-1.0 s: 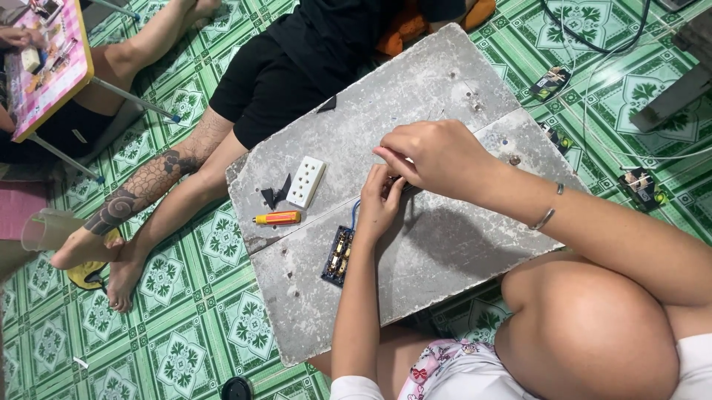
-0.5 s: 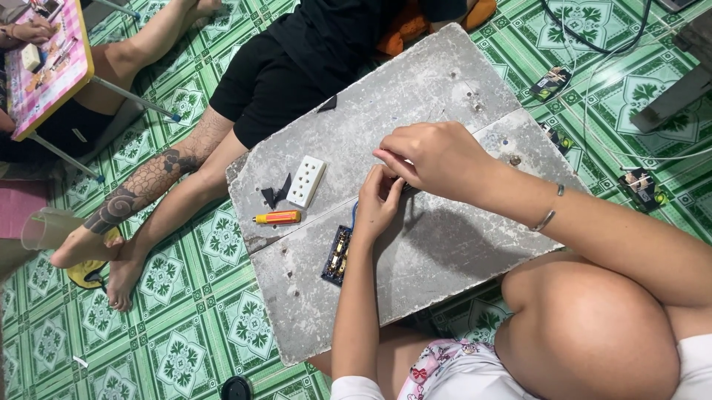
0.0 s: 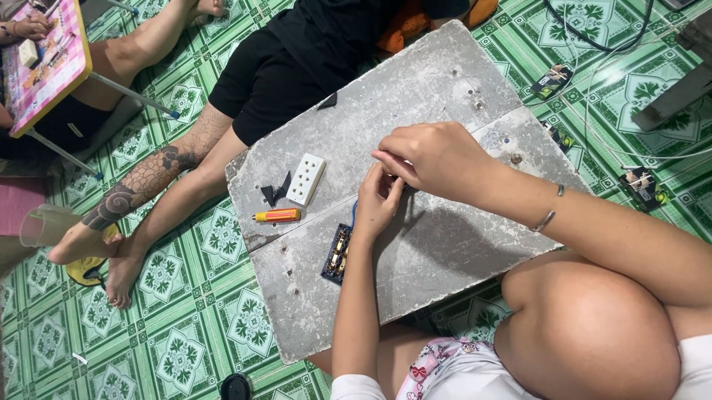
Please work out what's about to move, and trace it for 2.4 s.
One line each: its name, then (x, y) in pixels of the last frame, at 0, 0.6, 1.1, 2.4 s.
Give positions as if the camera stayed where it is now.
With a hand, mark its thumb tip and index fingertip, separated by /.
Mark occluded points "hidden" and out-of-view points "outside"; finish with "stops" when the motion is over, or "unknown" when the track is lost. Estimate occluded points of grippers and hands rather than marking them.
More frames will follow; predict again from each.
right hand: (384, 153)/(388, 157) (385, 154)/(386, 153) (387, 154)/(390, 152) (399, 155)/(406, 158)

